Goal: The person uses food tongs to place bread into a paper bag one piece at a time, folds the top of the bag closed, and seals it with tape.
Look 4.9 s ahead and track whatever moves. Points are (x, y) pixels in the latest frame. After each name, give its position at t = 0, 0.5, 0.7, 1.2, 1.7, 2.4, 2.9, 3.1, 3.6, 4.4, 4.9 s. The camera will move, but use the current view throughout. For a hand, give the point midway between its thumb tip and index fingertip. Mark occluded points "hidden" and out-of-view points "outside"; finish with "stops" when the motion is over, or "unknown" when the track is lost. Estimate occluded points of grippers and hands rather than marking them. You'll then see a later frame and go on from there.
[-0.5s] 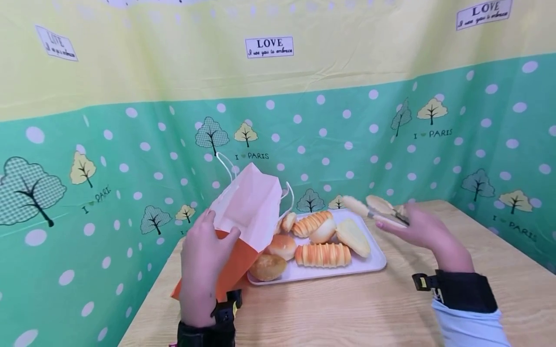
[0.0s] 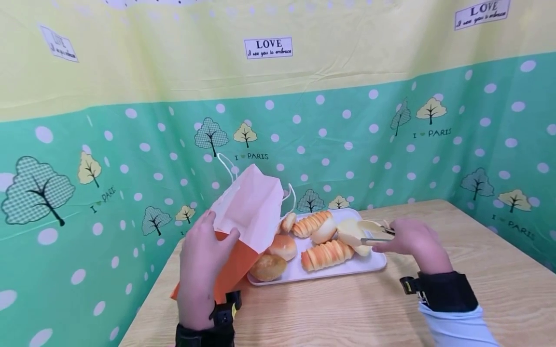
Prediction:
orange paper bag: (236, 235) (238, 235) (237, 235) (234, 232) (238, 235) (239, 235) (238, 228) (234, 226) (222, 226) (229, 227) (230, 227)
food tongs with cream tips: (376, 221) (373, 231) (381, 222) (356, 189) (293, 197) (272, 222) (280, 214) (288, 203) (334, 192) (348, 226) (347, 227)
triangular pale bread: (354, 236) (360, 230) (363, 221) (327, 178) (256, 179) (243, 217) hidden hidden hidden hidden hidden
left hand: (219, 222) (221, 222) (220, 222) (216, 219) (223, 216) (222, 214) (214, 215) (209, 215) (195, 217) (201, 217) (203, 217)

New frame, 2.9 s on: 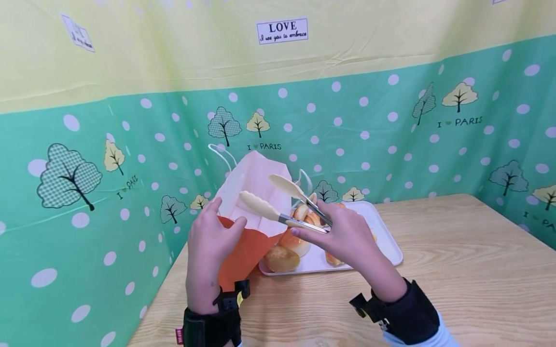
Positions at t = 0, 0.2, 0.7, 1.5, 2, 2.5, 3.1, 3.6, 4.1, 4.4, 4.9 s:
orange paper bag: (248, 222) (244, 220) (232, 219) (239, 221) (240, 221) (243, 222) (245, 222) (246, 220) (244, 223) stops
food tongs with cream tips: (291, 209) (300, 198) (349, 187) (363, 222) (362, 223) (358, 213) (355, 184) (326, 171) (296, 194) (296, 195) (288, 200)
pale oval bun: (341, 226) (341, 226) (341, 226) (341, 226) (342, 220) (338, 208) (331, 169) (303, 139) (268, 162) (271, 165) (266, 179)
left hand: (224, 208) (219, 208) (205, 210) (211, 209) (213, 210) (217, 209) (218, 208) stops
right hand: (302, 216) (313, 206) (360, 194) (364, 230) (365, 234) (369, 226) (366, 191) (337, 180) (305, 201) (303, 202) (297, 208)

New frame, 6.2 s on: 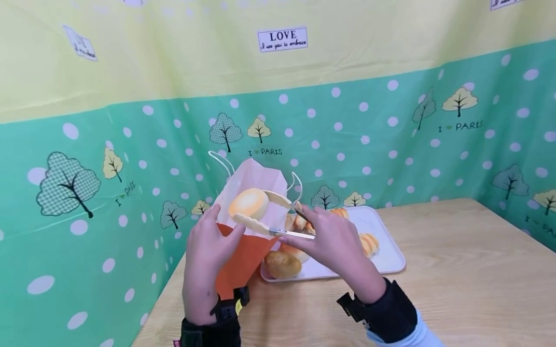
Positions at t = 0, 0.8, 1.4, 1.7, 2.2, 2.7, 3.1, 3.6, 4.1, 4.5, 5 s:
orange paper bag: (248, 233) (246, 231) (244, 228) (240, 226) (239, 224) (238, 223) (238, 223) (239, 224) (239, 226) (241, 228) (249, 231)
food tongs with cream tips: (280, 218) (281, 218) (286, 209) (318, 192) (336, 208) (297, 253) (294, 258) (298, 249) (324, 206) (341, 190) (340, 180)
golden-brown oblong bread: (282, 265) (282, 265) (282, 265) (282, 265) (282, 265) (282, 265) (279, 258) (282, 247) (301, 195) (319, 175) (316, 161)
left hand: (224, 215) (224, 215) (218, 214) (212, 213) (209, 212) (209, 211) (211, 210) (212, 213) (211, 213) (212, 214) (222, 213)
right hand: (288, 226) (289, 227) (297, 215) (325, 198) (340, 212) (299, 265) (297, 271) (303, 262) (328, 211) (350, 194) (348, 186)

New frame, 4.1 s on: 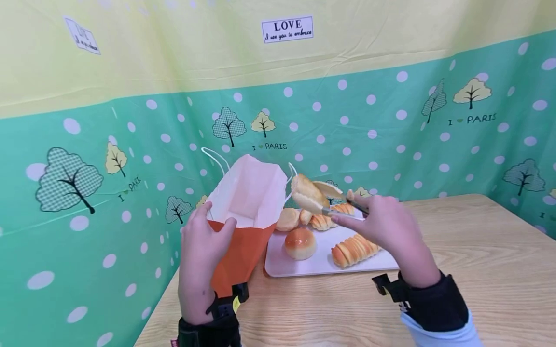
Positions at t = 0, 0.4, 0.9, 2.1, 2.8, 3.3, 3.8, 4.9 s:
orange paper bag: (245, 225) (246, 227) (255, 231) (255, 231) (254, 232) (253, 232) (252, 231) (250, 228)
food tongs with cream tips: (334, 203) (354, 187) (353, 175) (286, 204) (284, 207) (287, 206) (288, 206) (352, 187)
golden-brown oblong bread: (309, 192) (329, 171) (327, 155) (261, 186) (261, 193) (257, 226) hidden hidden
left hand: (215, 211) (216, 212) (226, 212) (229, 211) (228, 211) (228, 210) (226, 210) (222, 210)
right hand: (339, 209) (363, 191) (362, 182) (296, 212) (294, 216) (296, 213) (296, 213) (356, 196)

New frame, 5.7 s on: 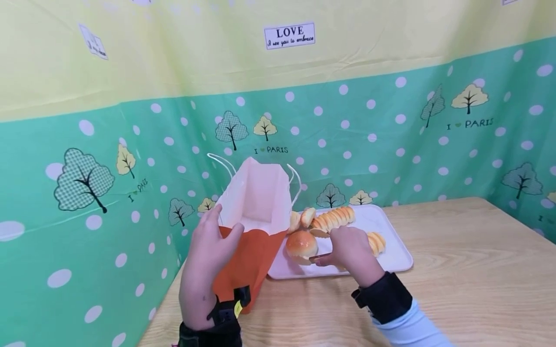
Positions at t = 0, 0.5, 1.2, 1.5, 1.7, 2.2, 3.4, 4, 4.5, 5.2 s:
food tongs with cream tips: (318, 247) (320, 243) (339, 216) (355, 193) (362, 180) (314, 184) (294, 211) (316, 192) (367, 190) (381, 183)
round glazed bun: (301, 246) (302, 242) (314, 211) (332, 180) (337, 159) (276, 159) (257, 225) hidden hidden hidden
right hand: (322, 262) (322, 257) (342, 220) (363, 198) (368, 186) (324, 195) (304, 218) (328, 200) (375, 197) (399, 189)

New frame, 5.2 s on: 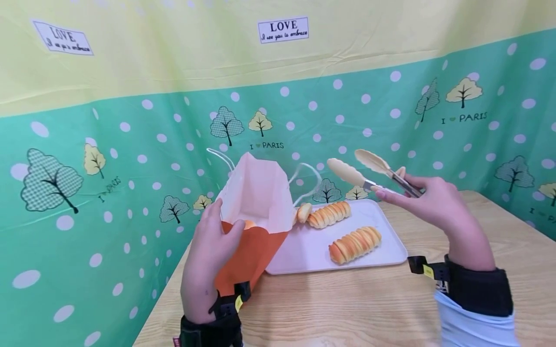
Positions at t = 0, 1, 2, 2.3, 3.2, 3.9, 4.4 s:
food tongs with cream tips: (375, 178) (360, 234) (356, 234) (353, 238) (359, 201) (319, 172) (289, 202)
striped long bread roll: (354, 245) (339, 235) (324, 238) (322, 237) (324, 190) (281, 131) (252, 176)
right hand: (392, 184) (360, 234) (361, 234) (356, 240) (368, 205) (331, 180) (298, 207)

